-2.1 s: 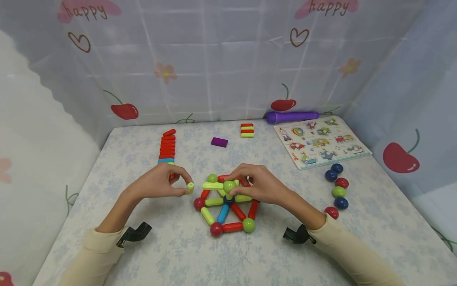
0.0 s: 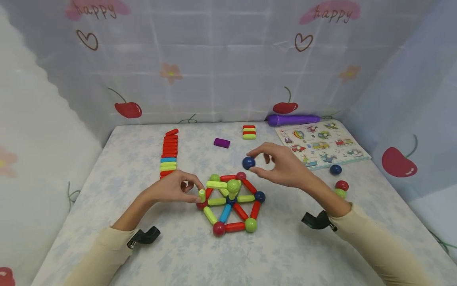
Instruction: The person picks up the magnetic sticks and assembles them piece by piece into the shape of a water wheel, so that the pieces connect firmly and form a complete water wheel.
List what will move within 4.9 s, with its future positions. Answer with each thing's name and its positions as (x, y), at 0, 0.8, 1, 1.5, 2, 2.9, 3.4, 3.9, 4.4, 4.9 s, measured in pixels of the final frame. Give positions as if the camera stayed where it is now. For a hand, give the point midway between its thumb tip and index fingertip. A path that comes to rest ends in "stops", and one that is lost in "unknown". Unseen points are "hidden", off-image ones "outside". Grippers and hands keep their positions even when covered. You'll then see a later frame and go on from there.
dark blue magnetic ball: (248, 163) (198, 188) stops
red magnetic stick: (169, 178) (169, 178) (169, 178) (169, 179) (169, 179) (197, 191) (222, 198) stops
left hand: (203, 197) (203, 199) (202, 199) (179, 187) (169, 182) (198, 195) (224, 203) (221, 198) (168, 177) (172, 183)
right hand: (253, 164) (203, 189) (204, 189) (229, 181) (234, 188) stops

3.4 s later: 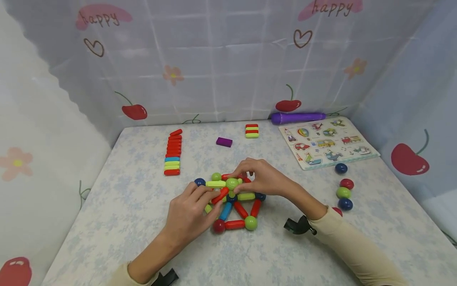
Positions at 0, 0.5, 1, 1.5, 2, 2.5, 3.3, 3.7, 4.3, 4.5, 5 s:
red magnetic stick: (171, 172) (171, 172) (172, 173) (173, 180) (195, 207) (215, 220) stops
green magnetic ball: (343, 193) (343, 193) (343, 193) (343, 193) (343, 193) (343, 193) (343, 193) (342, 194) (341, 192) (308, 183) (221, 205)
left hand: (222, 201) (218, 196) (171, 175) (174, 181) (198, 208) (218, 223) stops
right hand: (233, 186) (233, 184) (233, 185) (233, 185) (233, 184) (233, 184) (331, 181) (345, 194) (340, 192) (311, 184) (225, 208)

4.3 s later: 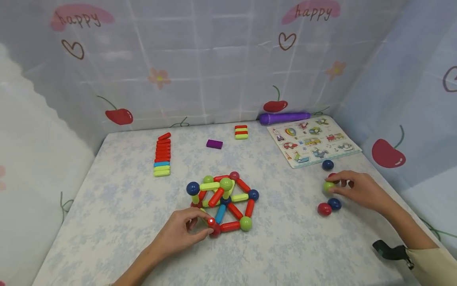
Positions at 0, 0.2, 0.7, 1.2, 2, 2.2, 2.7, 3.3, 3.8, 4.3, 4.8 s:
green magnetic ball: (329, 188) (300, 180) (216, 207) (212, 216) stops
yellow-green magnetic stick: (241, 137) (241, 137) (241, 137) (241, 137) (241, 137) (241, 137) (241, 137) (241, 137) (242, 138) (241, 147) (240, 175)
left hand: (215, 227) (215, 226) (215, 227) (214, 226) (215, 218) (213, 217) (197, 194) (199, 192) stops
right hand: (328, 187) (302, 181) (221, 209) (215, 218) (222, 200) (223, 199) (224, 198) (245, 135) (247, 139) (247, 149) (246, 176)

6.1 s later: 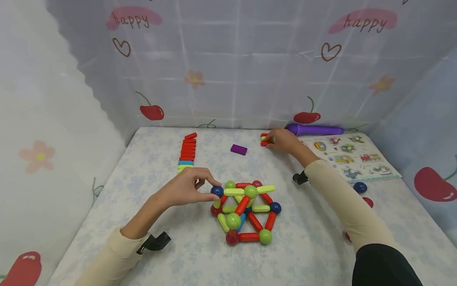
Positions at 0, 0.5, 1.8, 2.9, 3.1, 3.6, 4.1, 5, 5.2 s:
red magnetic stick: (266, 144) (270, 152) (279, 203) stops
dark blue magnetic ball: (360, 188) (360, 188) (360, 188) (357, 185) (354, 180) (292, 191) (283, 194) stops
left hand: (221, 194) (222, 194) (223, 196) (223, 196) (223, 196) (223, 196) (223, 196) (268, 196) (266, 196)
right hand: (268, 145) (272, 155) (306, 193) (359, 186) (353, 180) (295, 190) (285, 193) stops

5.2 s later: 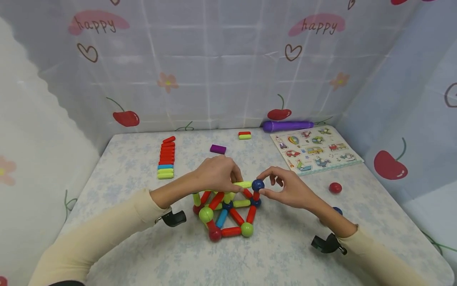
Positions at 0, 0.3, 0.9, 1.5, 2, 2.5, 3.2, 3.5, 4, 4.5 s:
yellow-green magnetic stick: (245, 137) (245, 137) (245, 137) (245, 137) (243, 139) (250, 139) (244, 195) (240, 196) stops
left hand: (243, 189) (243, 189) (199, 188) stops
right hand: (261, 186) (260, 186) (260, 185) (253, 140) (249, 141) (254, 145) (250, 199) (244, 201) (247, 198) (262, 148)

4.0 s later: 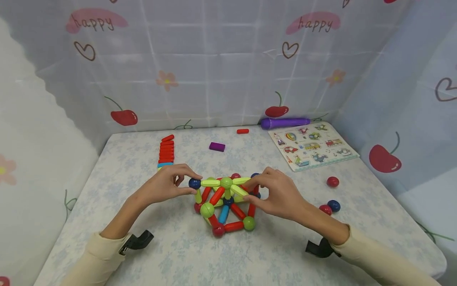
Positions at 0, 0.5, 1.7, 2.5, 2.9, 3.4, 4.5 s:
red magnetic stick: (243, 131) (243, 131) (251, 131) (251, 211) (250, 214) stops
dark red magnetic ball: (325, 210) (325, 210) (325, 210) (325, 210) (325, 210) (325, 210) (257, 203)
right hand: (247, 194) (261, 145) (253, 133) (253, 210) (255, 213) (314, 204) (260, 202)

